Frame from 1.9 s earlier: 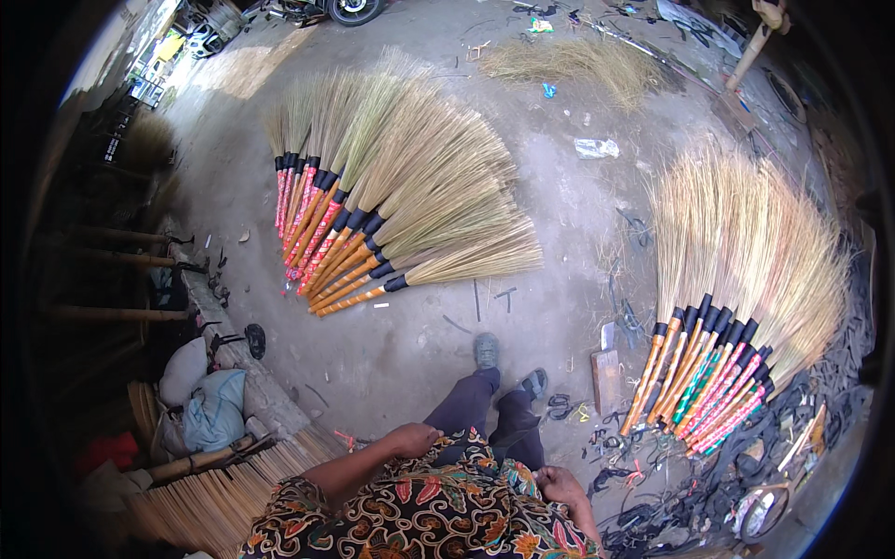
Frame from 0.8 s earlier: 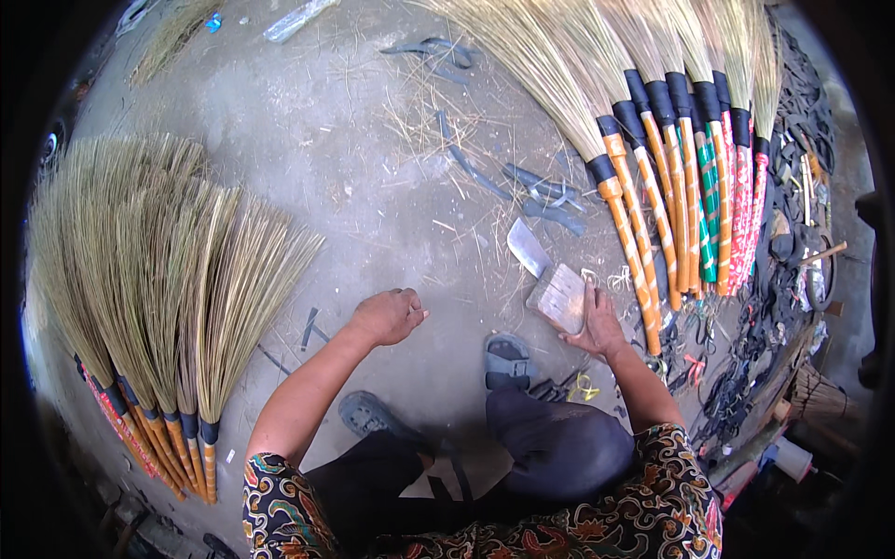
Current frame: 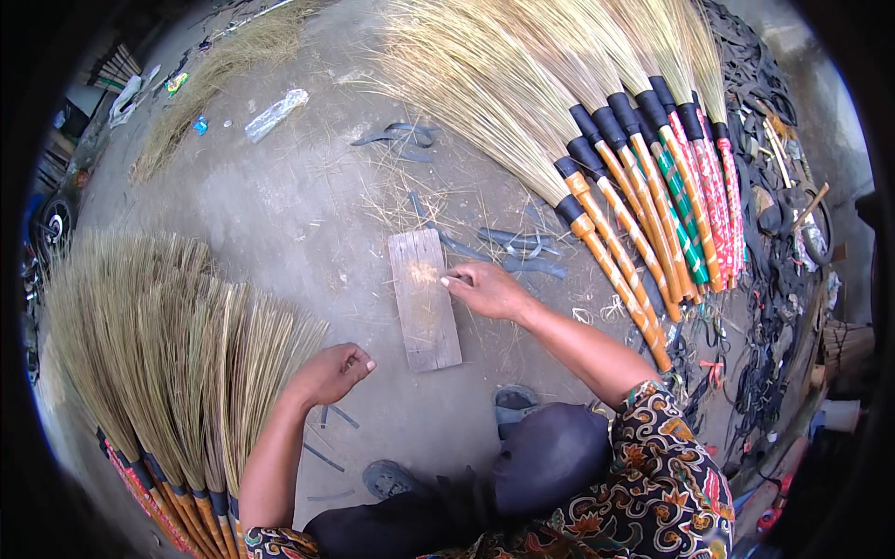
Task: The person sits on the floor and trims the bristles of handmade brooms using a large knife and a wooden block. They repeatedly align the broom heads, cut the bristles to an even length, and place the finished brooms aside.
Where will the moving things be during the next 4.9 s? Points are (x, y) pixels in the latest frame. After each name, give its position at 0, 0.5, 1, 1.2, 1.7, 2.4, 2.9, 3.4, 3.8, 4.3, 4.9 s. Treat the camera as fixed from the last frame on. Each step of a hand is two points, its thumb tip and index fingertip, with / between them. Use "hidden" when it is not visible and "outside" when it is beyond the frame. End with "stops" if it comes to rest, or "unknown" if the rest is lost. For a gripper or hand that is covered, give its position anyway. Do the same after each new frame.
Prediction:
wooden block: (424, 300) (392, 288) (392, 288) (392, 288) (392, 288) (392, 288) (392, 288) (392, 288) (422, 294) (411, 302) (412, 312)
straw broom with orange handle: (548, 186) (548, 186) (548, 186) (548, 186) (548, 186) (548, 186) (548, 186) (548, 186) (544, 186) (524, 170) (267, 88)
left hand: (372, 366)/(361, 368) outside outside outside outside outside outside (344, 365)/(326, 340) (454, 335)/(398, 294) (428, 279)/(394, 257) (277, 121)/(271, 133)
right hand: (440, 288)/(451, 277) (522, 476)/(525, 482) (540, 450)/(530, 452) (527, 441)/(521, 449) (531, 461)/(509, 463) (518, 453)/(511, 451) (491, 507)/(474, 507) (516, 332)/(500, 322) (616, 299)/(630, 288) (589, 317)/(597, 311) (440, 387)/(421, 315)

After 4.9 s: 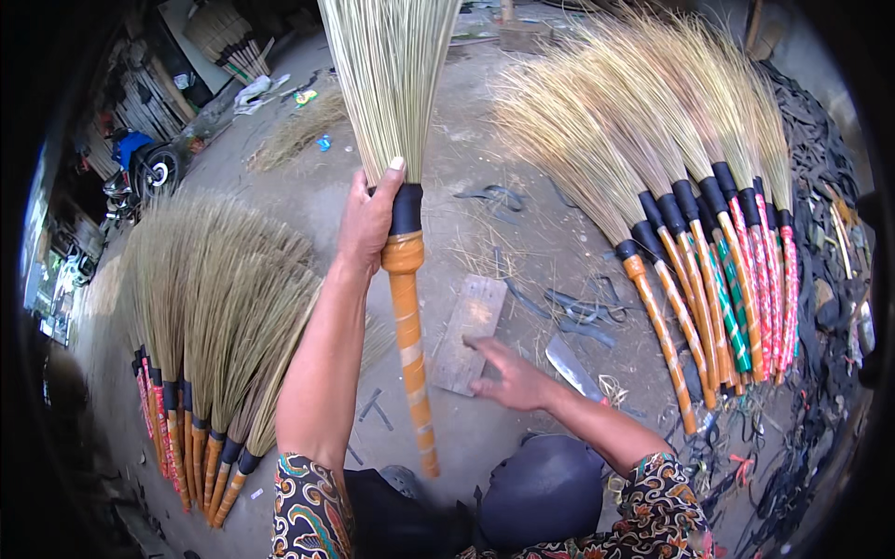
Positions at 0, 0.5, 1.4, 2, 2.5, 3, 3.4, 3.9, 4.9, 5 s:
large knife with red handle: (576, 375) (576, 375) (576, 375) (564, 379) (516, 323) (480, 321) (468, 329) (466, 336) stops
straw broom with orange handle: (393, 133) (450, 327) (366, 399) (349, 423) (350, 423) (348, 423) (348, 422) (347, 422) stops
small loop of pale string: hidden hidden (604, 388) (570, 428) (483, 374) (486, 385) (494, 397) (498, 402) (499, 410) (494, 397)
left hand: (401, 161)/(394, 167) (514, 272)/(487, 247) (448, 353)/(431, 355) (449, 349)/(435, 362) stops
right hand: (470, 392)/(474, 335) (471, 295)/(470, 277) (506, 361)/(521, 348) (579, 407)/(580, 404) (510, 360)/(512, 356) (502, 359)/(509, 361) (501, 363)/(509, 367) (500, 368)/(510, 371) (500, 377)/(511, 377) (499, 373)/(513, 364)

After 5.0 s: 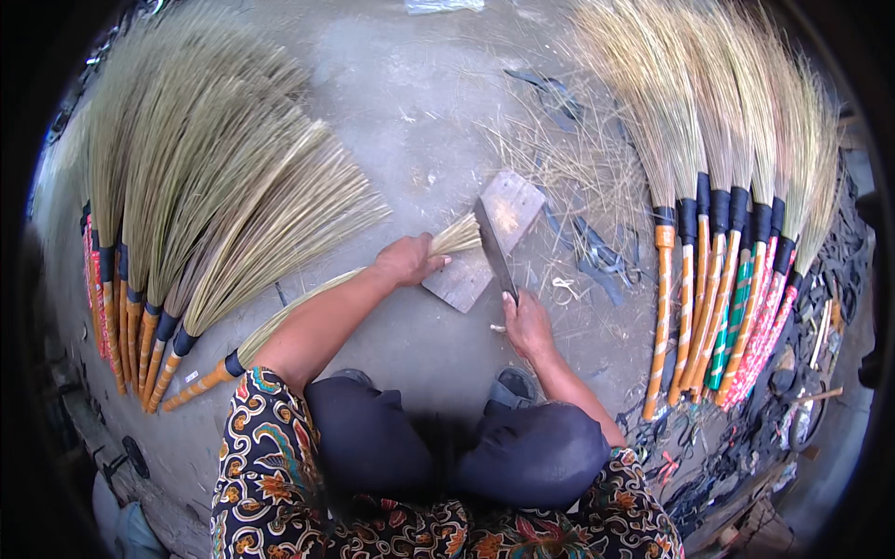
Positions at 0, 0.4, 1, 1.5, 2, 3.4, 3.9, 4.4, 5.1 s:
large knife with red handle: (498, 259) (398, 371) (398, 371) (398, 371) (430, 264) (522, 276) (512, 269) (525, 279) (525, 279)
straw broom with orange handle: (296, 309) (252, 353) (273, 318) (89, 223) (136, 204) (140, 223) (132, 230) (172, 223) hidden
left hand: (447, 259)/(427, 253) (391, 282)/(378, 206) (238, 359)/(218, 329) (100, 279)/(73, 258) (151, 253)/(115, 240) (136, 264)/(114, 245) (138, 275)/(110, 261) (178, 214)/(155, 197) (447, 256)/(439, 220)
right hand: (502, 294)/(517, 287) (466, 245)/(459, 231) (495, 180)/(476, 181) (548, 190)/(537, 201) (523, 253)/(521, 261) (552, 318)/(559, 324) (532, 306)/(547, 290) (556, 343)/(576, 308) (598, 271)/(613, 257)

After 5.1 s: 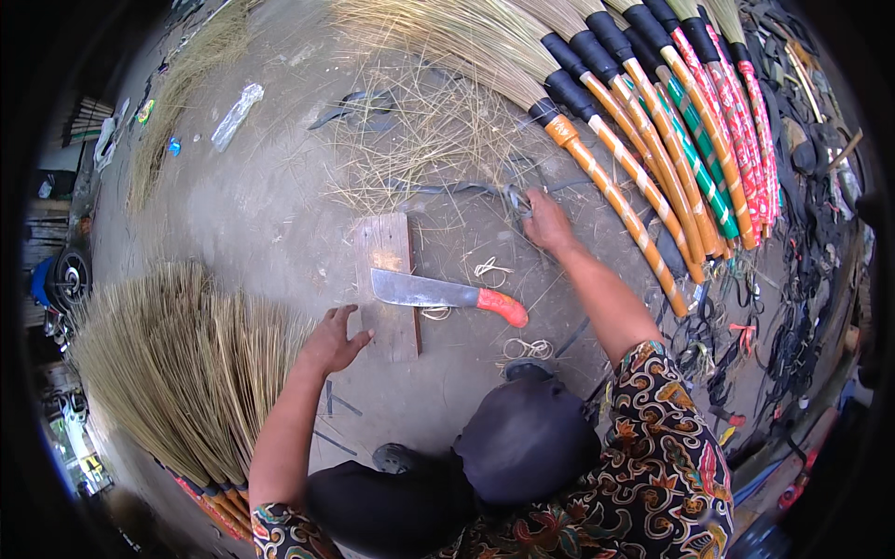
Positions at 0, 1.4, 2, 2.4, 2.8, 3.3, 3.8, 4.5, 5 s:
bunch of dark rubber strips: (513, 203) (346, 103) (405, 135) (316, 87) (244, 134) stops
thin dark rubber strip: hidden hidden hidden hidden hidden (422, 81) (422, 81) (454, 110) (482, 195)
left hand: (366, 330)/(346, 303) (404, 285)/(368, 273) (410, 286)/(373, 274) (412, 287)/(373, 275) (412, 286)/(374, 276) (408, 287)/(370, 275) (408, 286)/(370, 275) stops
right hand: (524, 218)/(529, 192) (345, 99)/(359, 104) (399, 131)/(399, 120) (288, 76)/(295, 74) (366, 92)/(383, 72) (416, 91)/(426, 84) (436, 116)/(441, 112) (469, 149)/(470, 148) (530, 203)/(530, 207)

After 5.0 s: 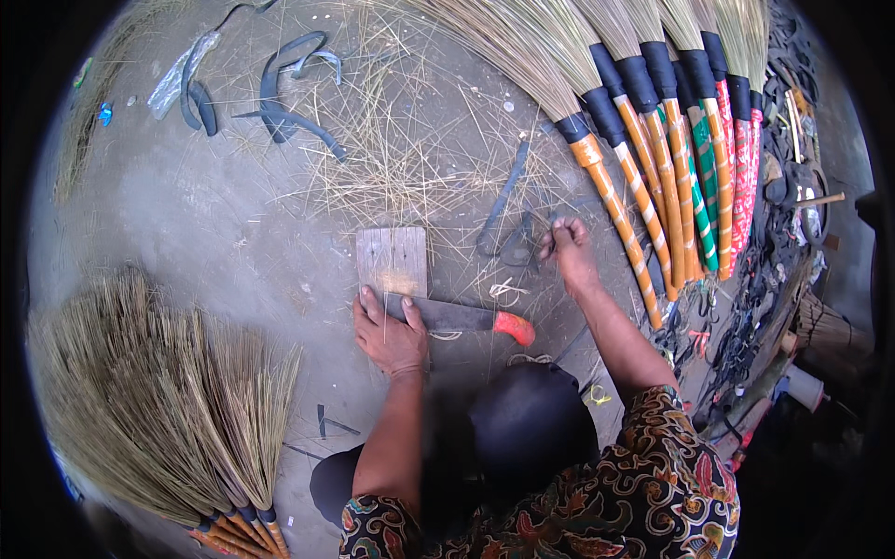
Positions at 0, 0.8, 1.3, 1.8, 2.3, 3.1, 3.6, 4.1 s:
wooden block: (392, 286) (392, 286) (392, 286) (392, 286) (396, 306) (384, 277) (393, 293) (393, 293)
large knife with red handle: (459, 317) (459, 317) (459, 317) (459, 317) (471, 313) (546, 344) stops
straw broom with orange striped handle: (646, 27) (646, 27) (646, 27) (646, 27) (646, 27) (628, 11) outside (148, 123)
thin dark rubber strip: (506, 210) (542, 196) stops
bunch of loose straw clippings: (392, 161) (371, 147) (197, 107) stops
left hand: (405, 301)/(363, 289) (413, 303)/(368, 289) (420, 301)/(376, 290) (417, 298)/(372, 287) (410, 326)/(350, 316) (419, 320)/(351, 315) (463, 291)/(423, 261) (321, 398)/(221, 390)
right hand: (551, 223)/(549, 226) (406, 143)/(449, 142) (286, 161)/(294, 157) (435, 204)/(434, 184) (519, 321)/(514, 294) (664, 223)/(679, 217) (591, 316)/(591, 315) (444, 391)/(404, 294)

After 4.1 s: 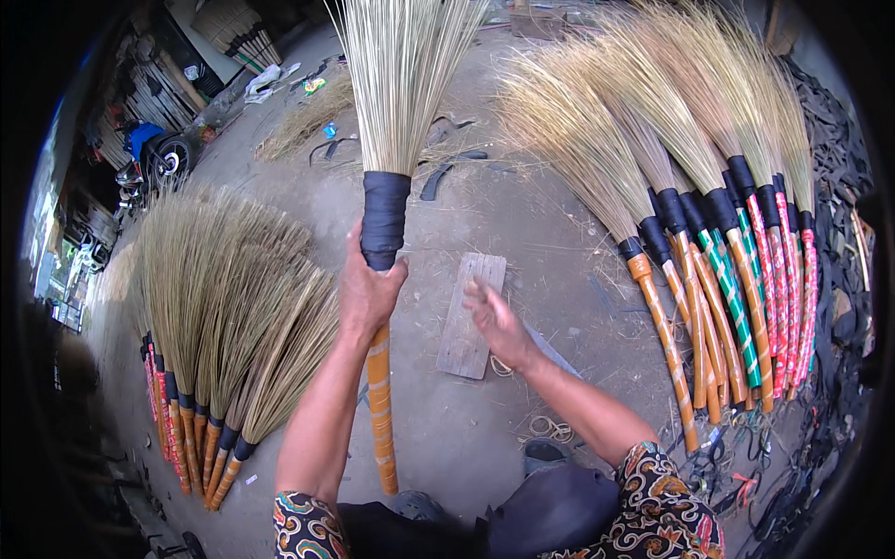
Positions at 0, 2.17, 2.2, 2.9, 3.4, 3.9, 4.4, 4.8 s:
large knife with red handle: (554, 358) (516, 314) (520, 307) (476, 328) (480, 326) (482, 304) (508, 320) (491, 337)
straw broom with orange striped handle: (390, 140) (347, 426) stops
left hand: (408, 263)/(369, 227) (453, 339)/(440, 353) stops
right hand: (471, 315)/(478, 282) (543, 363)/(546, 363) (542, 359)/(543, 358) (509, 353)/(516, 351) (508, 354)/(518, 356) (510, 349)/(517, 350) (510, 355)/(516, 355) (510, 369)/(518, 371)

